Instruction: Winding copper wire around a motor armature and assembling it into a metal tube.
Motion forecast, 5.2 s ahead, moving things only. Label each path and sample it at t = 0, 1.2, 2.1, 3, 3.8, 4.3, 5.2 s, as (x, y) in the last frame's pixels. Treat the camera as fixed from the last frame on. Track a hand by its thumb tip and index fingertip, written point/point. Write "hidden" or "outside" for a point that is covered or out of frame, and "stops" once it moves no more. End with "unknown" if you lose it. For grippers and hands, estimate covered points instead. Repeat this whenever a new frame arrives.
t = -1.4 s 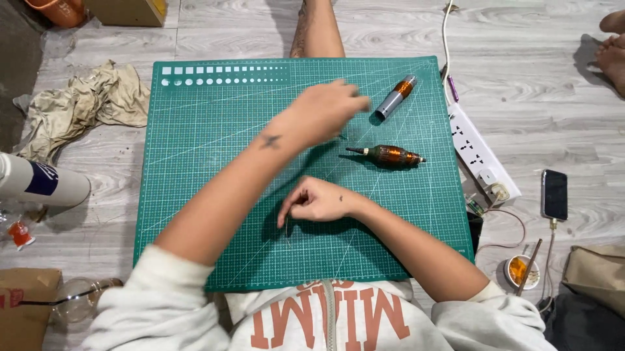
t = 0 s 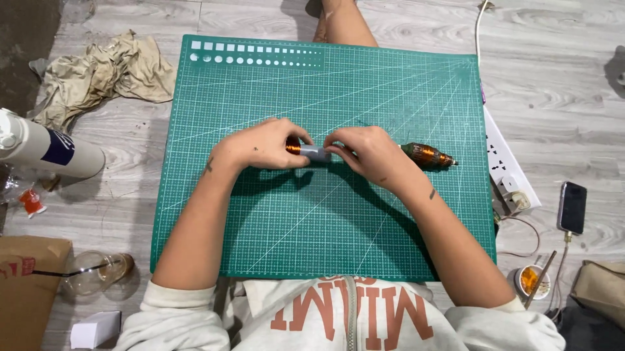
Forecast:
grey tube wound with copper wire: (305, 151) (313, 150) (302, 130) (309, 146) (310, 148) (300, 132) (317, 156)
left hand: (307, 158)/(309, 149) (317, 168)/(317, 145) (309, 144)/(306, 123) (312, 159)/(313, 140) (317, 161)/(311, 148) (308, 146)/(299, 129) (319, 166)/(316, 154)
right hand: (331, 147)/(331, 145) (338, 141)/(325, 139) (331, 149)/(327, 150) (341, 152)/(324, 146) (340, 145)/(337, 148) (325, 164)/(319, 164) (348, 138)/(340, 144)

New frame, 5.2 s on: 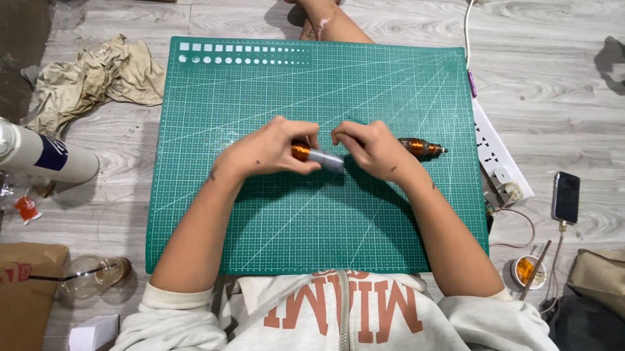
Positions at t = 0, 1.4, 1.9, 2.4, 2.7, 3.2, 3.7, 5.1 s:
grey tube wound with copper wire: (311, 155) (314, 159) (311, 158) (302, 143) (307, 143) (302, 142) (296, 136) (323, 143)
left hand: (314, 165)/(310, 154) (321, 170)/(317, 154) (314, 169)/(313, 155) (307, 156)/(305, 142) (317, 158)/(312, 139) (310, 159)/(305, 141) (307, 151)/(302, 135) (334, 153)/(326, 136)
right hand: (341, 136)/(334, 143) (333, 142)/(328, 144) (340, 134)/(331, 140) (332, 145)/(328, 153) (337, 153)/(323, 154) (330, 161)/(311, 157) (328, 162)/(315, 170) (344, 151)/(334, 150)

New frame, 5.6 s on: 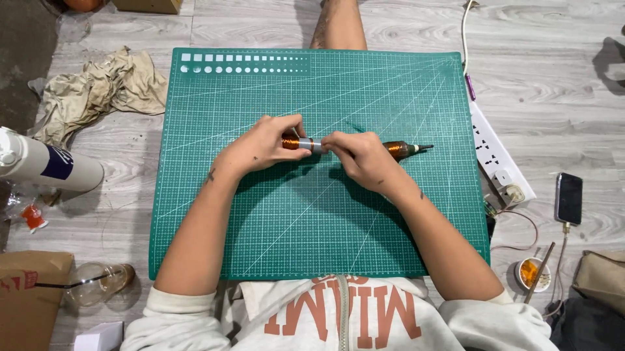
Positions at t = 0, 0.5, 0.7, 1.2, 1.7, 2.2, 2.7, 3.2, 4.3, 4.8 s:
grey tube wound with copper wire: (300, 143) (312, 164) (321, 155) (311, 128) (290, 109) (259, 91) (248, 84) (228, 79) (149, 69) (220, 93)
motor armature with copper windings: (396, 150) (396, 150) (396, 150) (386, 151) (389, 151) (387, 149) (388, 146) (389, 122) (418, 95) (420, 102)
left hand: (304, 154)/(300, 140) (316, 175)/(316, 161) (332, 169)/(335, 144) (324, 135)/(326, 122) (303, 113)/(300, 102) (277, 92)/(273, 75) (261, 83)/(259, 70) (242, 78)/(236, 66) (167, 63)/(157, 49) (242, 96)/(235, 77)
right hand: (330, 145)/(322, 150) (337, 134)/(328, 142) (348, 131)/(338, 137) (392, 160)/(383, 145) (382, 165)/(379, 143) (390, 133)/(385, 126) (398, 157)/(387, 129) (402, 136)/(392, 108) (430, 107)/(429, 71) (411, 111)/(404, 79)

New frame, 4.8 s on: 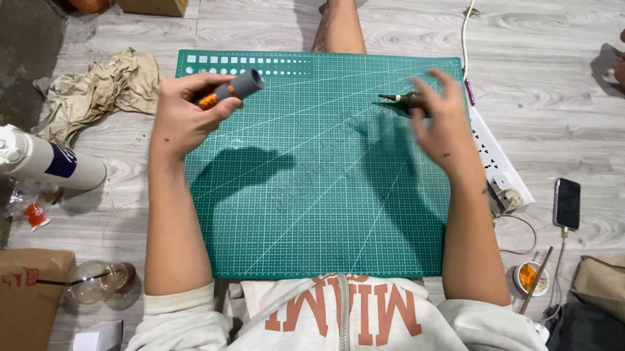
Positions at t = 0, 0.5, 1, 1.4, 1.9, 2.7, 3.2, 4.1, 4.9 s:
grey tube wound with copper wire: (223, 94) (291, 125) (295, 125) (301, 140) (325, 168) (328, 174) (302, 148) stops
left hand: (244, 97)/(238, 79) (303, 133)/(305, 118) (304, 134)/(295, 116) (307, 150)/(304, 136) (334, 177)/(330, 160) (326, 186)/(325, 167) (305, 159)/(299, 142) (309, 157)/(303, 142) (303, 158)/(297, 143)
right hand: (410, 112)/(404, 81) (331, 143)/(319, 115) (321, 155)/(306, 163) (331, 157)/(326, 174) (343, 141)/(332, 154) (347, 138)/(341, 153) (326, 169)/(324, 179) (330, 167)/(326, 177) (327, 166)/(323, 167)

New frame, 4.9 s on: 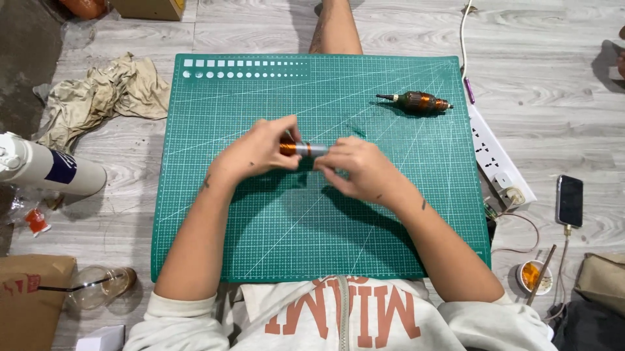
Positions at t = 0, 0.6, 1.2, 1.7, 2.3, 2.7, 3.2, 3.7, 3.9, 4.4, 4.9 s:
grey tube wound with copper wire: (298, 149) (297, 137) (315, 172) (285, 111) (133, 63) (20, 92) (222, 87) (285, 120) (288, 129) (324, 170) (303, 133)
left hand: (299, 158)/(294, 143) (303, 150)/(295, 132) (315, 184)/(322, 165) (287, 120)/(297, 109) (135, 73)/(139, 50) (15, 106)/(15, 78) (219, 99)/(232, 83) (289, 129)/(288, 117) (295, 139)/(282, 123) (321, 184)/(321, 162) (310, 145)/(298, 127)
right hand: (323, 166)/(320, 166) (322, 174)/(320, 175) (339, 159)/(330, 160) (349, 137)/(340, 88) (418, 90)/(404, 94) (451, 92)/(437, 98) (372, 116)/(358, 98) (301, 145)/(293, 157) (311, 158)/(314, 175) (341, 140)/(333, 149) (325, 158)/(318, 160)

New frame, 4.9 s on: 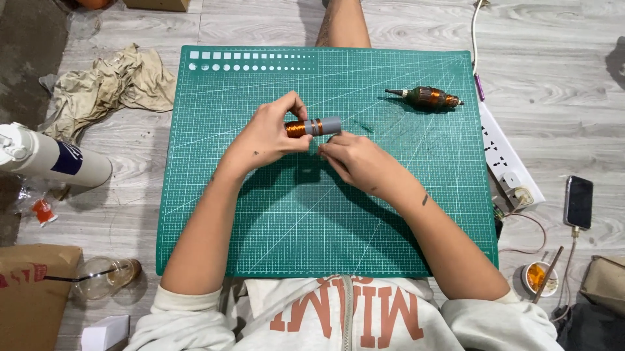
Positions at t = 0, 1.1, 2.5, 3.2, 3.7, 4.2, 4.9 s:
grey tube wound with copper wire: (307, 128) (325, 153) (311, 97) (309, 95) (318, 109) stops
left hand: (314, 140)/(302, 122) (327, 168)/(332, 147) (317, 103)/(316, 97) (317, 102)/(315, 99) (330, 117)/(327, 109) (329, 121)/(325, 111) (333, 119)/(330, 112)
right hand: (329, 154)/(322, 155) (342, 143)/(332, 142) (334, 133)/(328, 131) (337, 140)/(338, 105) (375, 105)/(363, 99) (387, 102)/(390, 70) (407, 91)/(395, 117)

